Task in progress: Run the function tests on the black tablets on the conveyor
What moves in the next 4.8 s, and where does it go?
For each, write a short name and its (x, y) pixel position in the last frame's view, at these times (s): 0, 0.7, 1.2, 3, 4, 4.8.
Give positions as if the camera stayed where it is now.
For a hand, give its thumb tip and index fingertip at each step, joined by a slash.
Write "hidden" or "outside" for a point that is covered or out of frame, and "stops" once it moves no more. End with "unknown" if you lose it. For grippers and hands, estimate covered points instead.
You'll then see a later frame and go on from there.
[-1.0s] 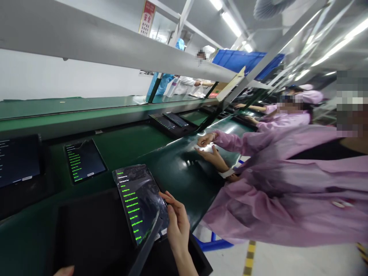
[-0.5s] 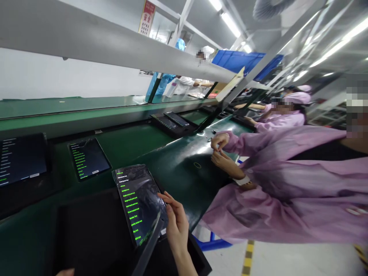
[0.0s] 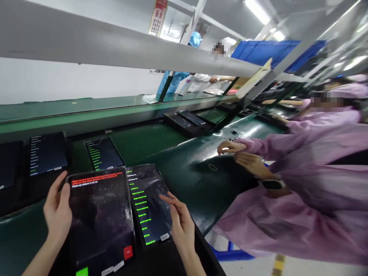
black tablet with film: (102, 222) (99, 224) (99, 224) (99, 224) (99, 224) (135, 211)
black tablet with film: (151, 204) (151, 204) (151, 204) (151, 204) (151, 204) (166, 195)
black tray: (133, 230) (133, 230) (133, 230) (133, 230) (133, 230) (156, 209)
right hand: (170, 207)/(165, 203) (155, 218)/(144, 216) (157, 214)/(146, 213) (152, 228)/(150, 220) (153, 220)/(149, 216) (146, 152)/(144, 151)

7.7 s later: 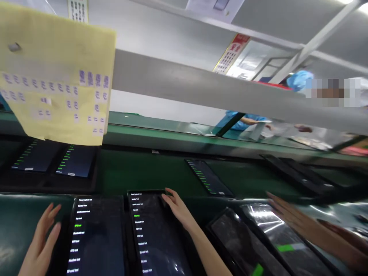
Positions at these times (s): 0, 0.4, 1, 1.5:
left hand: (63, 216)/(58, 200) (81, 210)/(74, 195) (116, 207)/(112, 191) (123, 212)/(116, 193)
right hand: (163, 194)/(164, 188) (165, 208)/(172, 192) (173, 211)/(170, 206) (175, 210)/(172, 209)

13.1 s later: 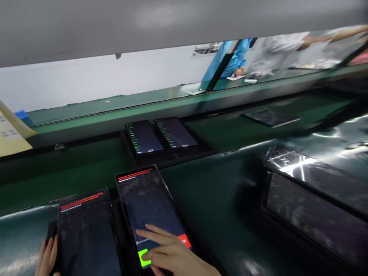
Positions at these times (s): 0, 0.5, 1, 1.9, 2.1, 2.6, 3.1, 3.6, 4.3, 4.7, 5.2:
right hand: (158, 265)/(145, 272) (156, 235)/(146, 237) (141, 194)/(134, 196) (151, 204)/(144, 206) (149, 211)/(140, 213) (148, 216)/(138, 218) (153, 213)/(149, 219) (155, 210)/(150, 216) (156, 209)/(153, 215) unknown

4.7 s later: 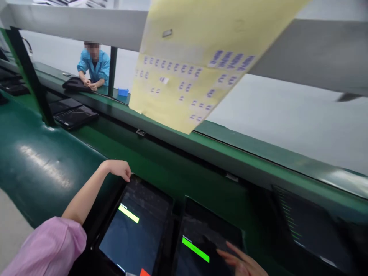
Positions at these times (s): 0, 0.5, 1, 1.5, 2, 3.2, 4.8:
left hand: (127, 182)/(126, 180) (129, 183)/(126, 182) (132, 172)/(131, 173) (135, 171)/(132, 175) (134, 171)/(130, 175) (133, 170)/(134, 172) (146, 178)/(139, 153)

